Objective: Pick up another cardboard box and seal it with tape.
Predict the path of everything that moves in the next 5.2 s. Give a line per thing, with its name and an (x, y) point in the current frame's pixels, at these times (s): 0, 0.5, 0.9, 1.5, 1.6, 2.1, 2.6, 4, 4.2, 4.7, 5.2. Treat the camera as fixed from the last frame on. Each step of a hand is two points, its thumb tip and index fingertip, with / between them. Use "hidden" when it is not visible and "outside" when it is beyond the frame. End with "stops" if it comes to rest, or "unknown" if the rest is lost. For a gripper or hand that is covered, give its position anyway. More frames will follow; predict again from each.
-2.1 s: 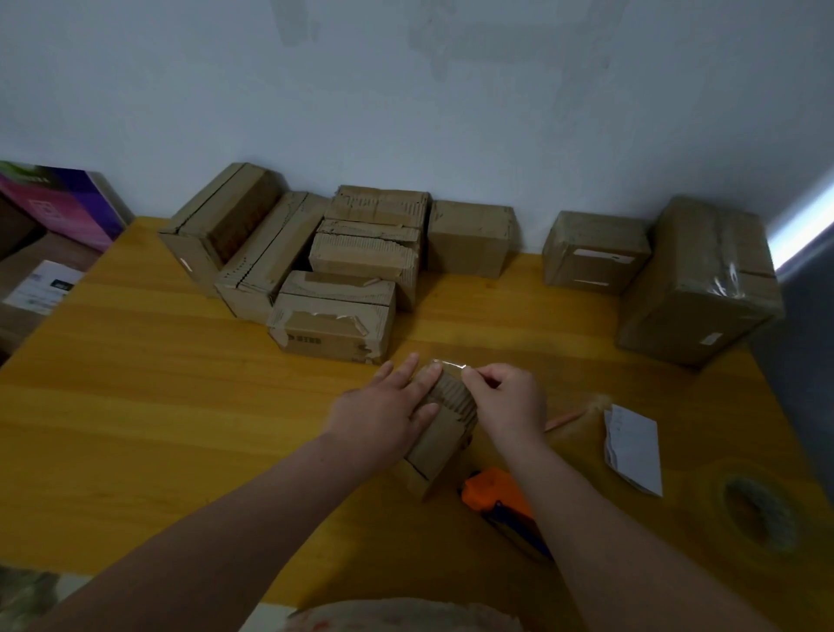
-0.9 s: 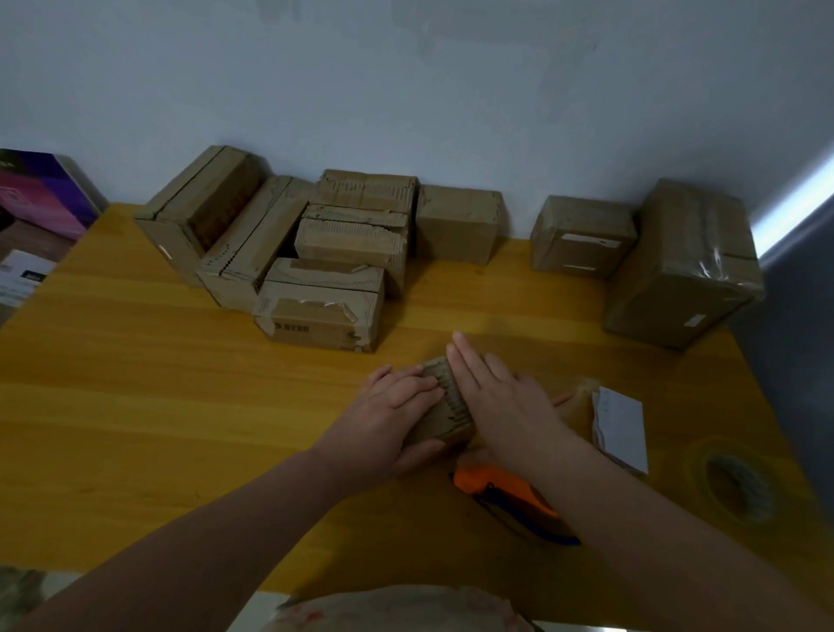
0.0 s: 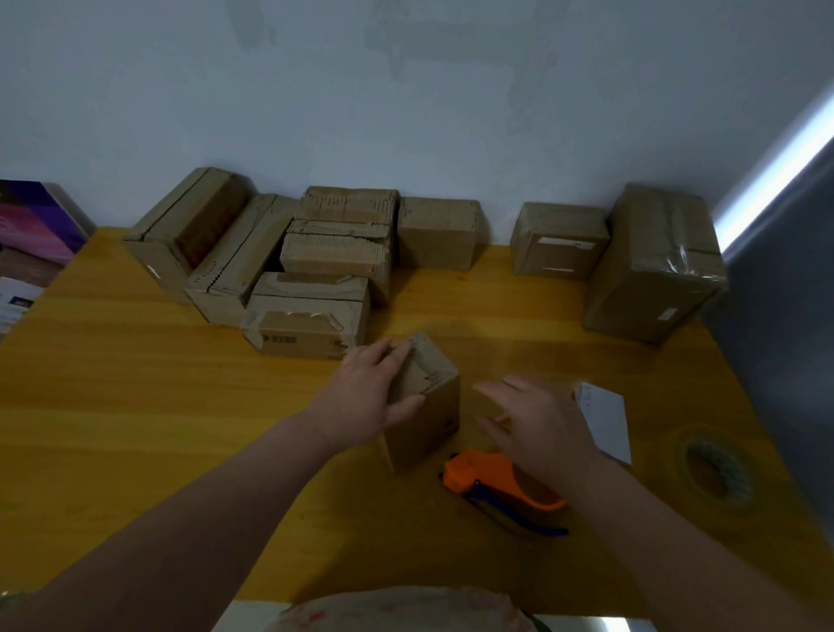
small brown cardboard box: (422, 401) (426, 371) (399, 371) (434, 385) (436, 379) (429, 361) stops
orange and blue tape dispenser: (502, 489) (496, 480) (515, 416) (534, 352) (532, 349) (520, 328) (521, 340) (492, 392) (499, 404) (482, 417) (480, 418)
left hand: (425, 396)/(409, 329) (391, 402)/(365, 303) (375, 388)/(388, 317) (404, 386)/(459, 357) (416, 359)/(442, 317) (481, 355)/(478, 334) (449, 334)/(469, 333) (377, 347)/(373, 363) (367, 365)/(362, 382) (367, 376)/(359, 394) (367, 382)/(363, 381)
right hand: (475, 418)/(472, 389) (510, 520)/(501, 455) (518, 413)/(516, 398) (519, 377)/(540, 333) (514, 379)/(537, 333) (513, 358)/(523, 319) (522, 396)/(521, 324) (506, 429)/(479, 344) (510, 449)/(483, 360) (493, 456)/(474, 369) (490, 458)/(473, 372)

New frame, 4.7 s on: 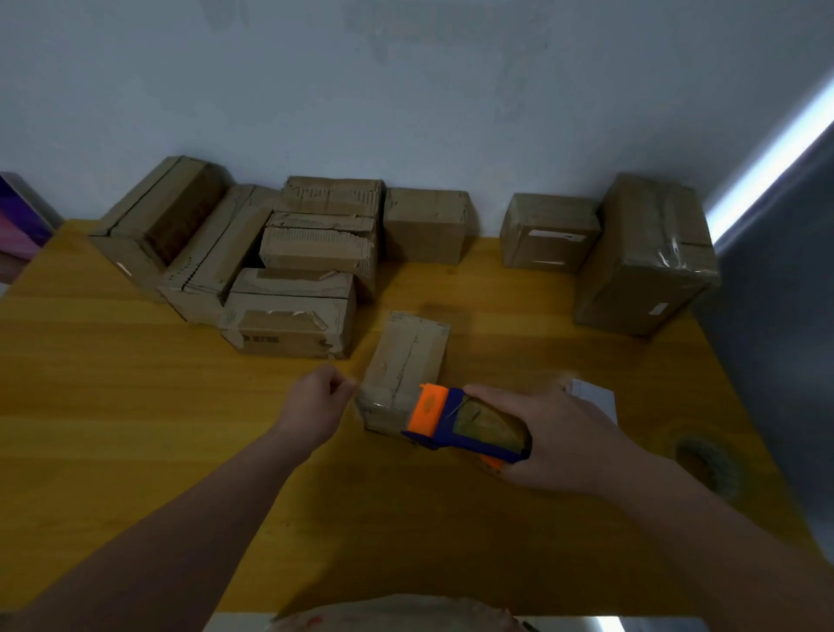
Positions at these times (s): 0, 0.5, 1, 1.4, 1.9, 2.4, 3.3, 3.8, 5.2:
small brown cardboard box: (403, 371) (403, 371) (408, 374) (429, 379) (437, 381) (420, 382) (424, 397) (403, 451) (354, 430)
orange and blue tape dispenser: (472, 426) (466, 426) (466, 429) (488, 431) (507, 449) (490, 455) (523, 463) (504, 494) (483, 497)
left hand: (352, 378)/(344, 397) (353, 384)/(348, 383) (391, 437)/(399, 360) (422, 468)/(413, 377) (423, 468)/(432, 390) (398, 445)/(430, 386) (387, 330)/(404, 320) (397, 366)/(408, 329) (393, 440)/(411, 407)
right hand: (483, 462)/(463, 371) (480, 463)/(462, 374) (478, 467)/(463, 377) (492, 472)/(474, 381) (510, 479)/(484, 396) (485, 455)/(460, 403) (501, 453)/(498, 400) (491, 492)/(487, 448) (421, 369)/(448, 395)

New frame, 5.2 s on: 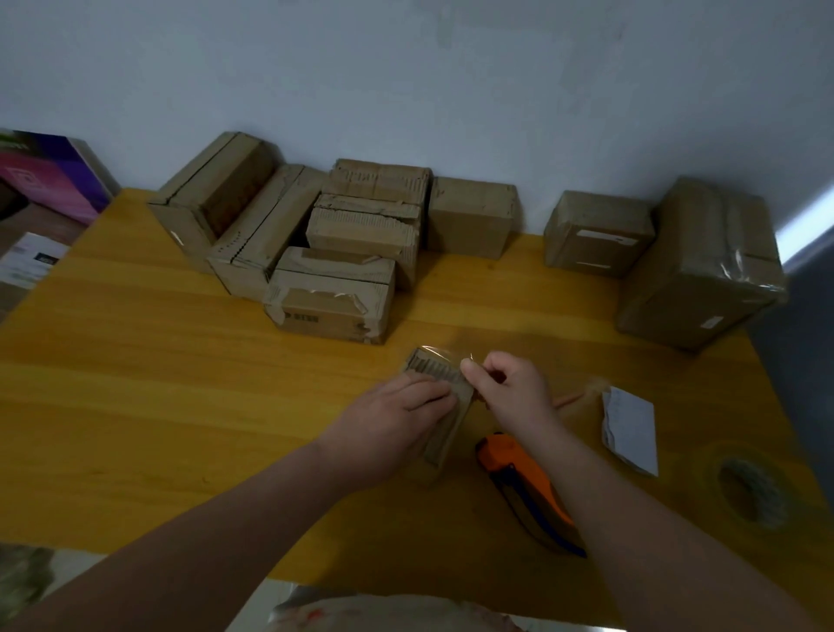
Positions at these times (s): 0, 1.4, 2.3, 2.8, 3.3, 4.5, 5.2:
small brown cardboard box: (434, 410) (430, 416) (434, 411) (430, 415) (433, 412) (436, 374) (528, 259)
left hand: (429, 429)/(450, 397) (426, 396)/(443, 352) (415, 423)/(417, 401) (416, 421)/(416, 402) (424, 434)/(420, 404) (430, 399)/(412, 306) (492, 290)/(487, 218)
right hand: (461, 360)/(487, 389) (453, 356)/(452, 368) (436, 436)/(439, 349) (436, 459)/(422, 345) (463, 450)/(442, 375) (466, 401)/(474, 379) (526, 288)/(545, 207)

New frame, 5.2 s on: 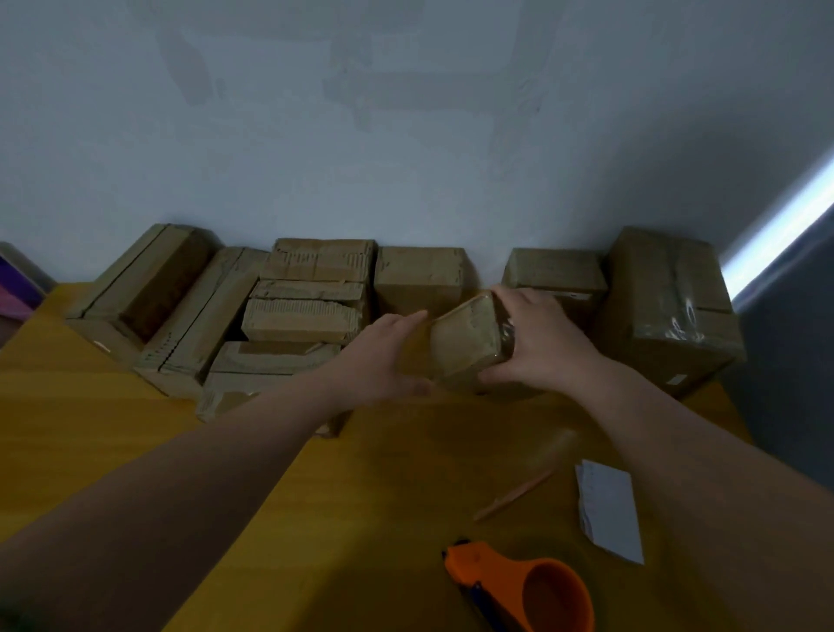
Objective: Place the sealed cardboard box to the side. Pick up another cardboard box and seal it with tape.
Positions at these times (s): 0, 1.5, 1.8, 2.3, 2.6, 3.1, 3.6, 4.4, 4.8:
small brown cardboard box: (474, 341) (569, 327) stops
small brown cardboard box: (420, 278) (441, 310) (436, 382) (408, 482) (390, 512) (382, 517) (396, 526) (384, 546) (384, 546)
orange and blue tape dispenser: (519, 588) (519, 588) (519, 588) (519, 588) (502, 574) (531, 514) (464, 438) (427, 454) (424, 459)
left hand: (437, 385)/(426, 303) (422, 332)/(438, 297) (413, 401)/(429, 359) (384, 515)/(403, 450) (372, 548)/(386, 476) (363, 548)/(380, 483) (367, 548)/(397, 493) (309, 461)/(329, 478) (339, 482)/(346, 484)
right hand: (474, 377)/(486, 285) (490, 341)/(490, 300) (497, 402)/(499, 365) (495, 597)/(542, 581) (493, 630)/(535, 611) (521, 579)/(531, 541) (439, 517)/(471, 425) (443, 531)/(435, 438) (441, 535)/(430, 439)

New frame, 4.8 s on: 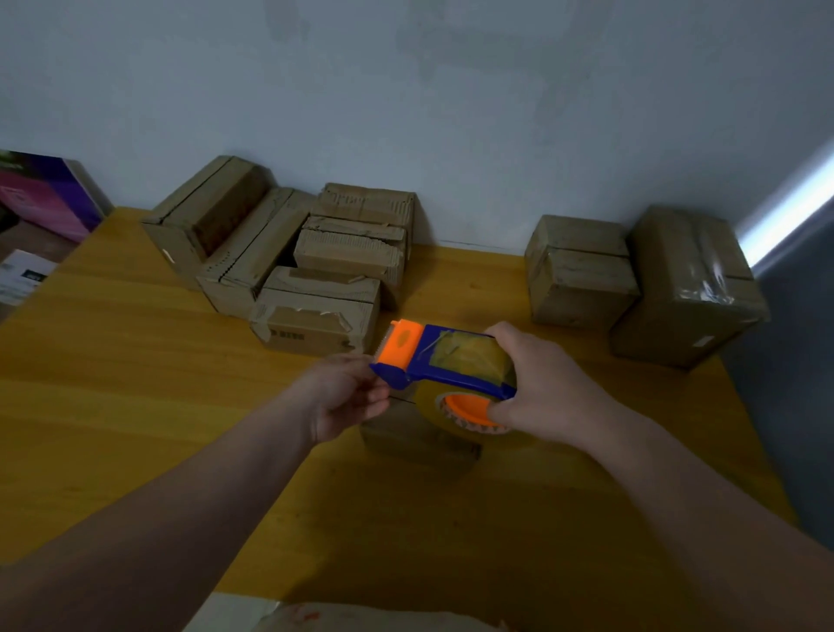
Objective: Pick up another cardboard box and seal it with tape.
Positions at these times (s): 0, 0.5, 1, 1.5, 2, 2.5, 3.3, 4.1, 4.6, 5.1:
small brown cardboard box: (417, 427) (417, 427) (417, 427) (417, 427) (417, 427) (424, 426) (432, 406) (385, 402) (396, 400) (393, 396)
orange and blue tape dispenser: (450, 375) (450, 382) (459, 389) (435, 389) (436, 388) (432, 388) (512, 417) (465, 415) (511, 439) (501, 434)
left hand: (383, 371)/(391, 370) (376, 360)/(383, 367) (357, 373)/(360, 383) (360, 376)/(364, 398) (361, 395)/(375, 367) (417, 427)/(402, 360) (417, 426)/(394, 359) (419, 462)/(408, 368) (420, 467)/(430, 388) (439, 464)/(443, 389)
right hand: (471, 411)/(468, 337) (475, 420)/(438, 322) (479, 414)/(440, 330) (442, 398)/(411, 330) (441, 398)/(414, 332) (440, 405)/(413, 339) (528, 450)/(500, 378) (485, 455)/(471, 382) (528, 477)/(500, 405) (515, 443)/(476, 390)

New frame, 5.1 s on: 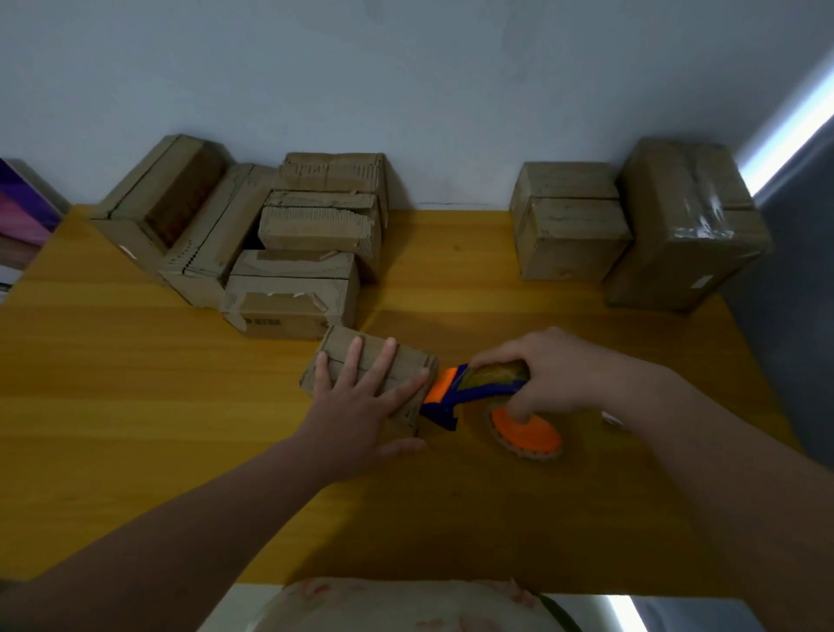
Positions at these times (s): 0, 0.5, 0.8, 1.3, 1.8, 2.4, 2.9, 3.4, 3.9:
small brown cardboard box: (371, 377) (367, 372) (401, 372) (407, 352) stops
orange and blue tape dispenser: (493, 401) (521, 381) (531, 358) (520, 346) (497, 355) (504, 389) (483, 402) stops
left hand: (425, 441)/(425, 364) (435, 378)/(414, 328) (446, 425)/(458, 377) (418, 372)/(426, 320) (412, 322)/(426, 336) (345, 348)/(347, 361) (339, 357)/(337, 387) (351, 367)/(350, 389) (364, 378)/(349, 347)
right hand: (503, 413)/(459, 361) (526, 401)/(517, 327) (541, 396)/(547, 321) (529, 405)/(536, 314) (508, 416)/(508, 317) (513, 443)/(497, 342) (501, 448)/(472, 362) (497, 446)/(474, 362) (492, 447)/(471, 364)

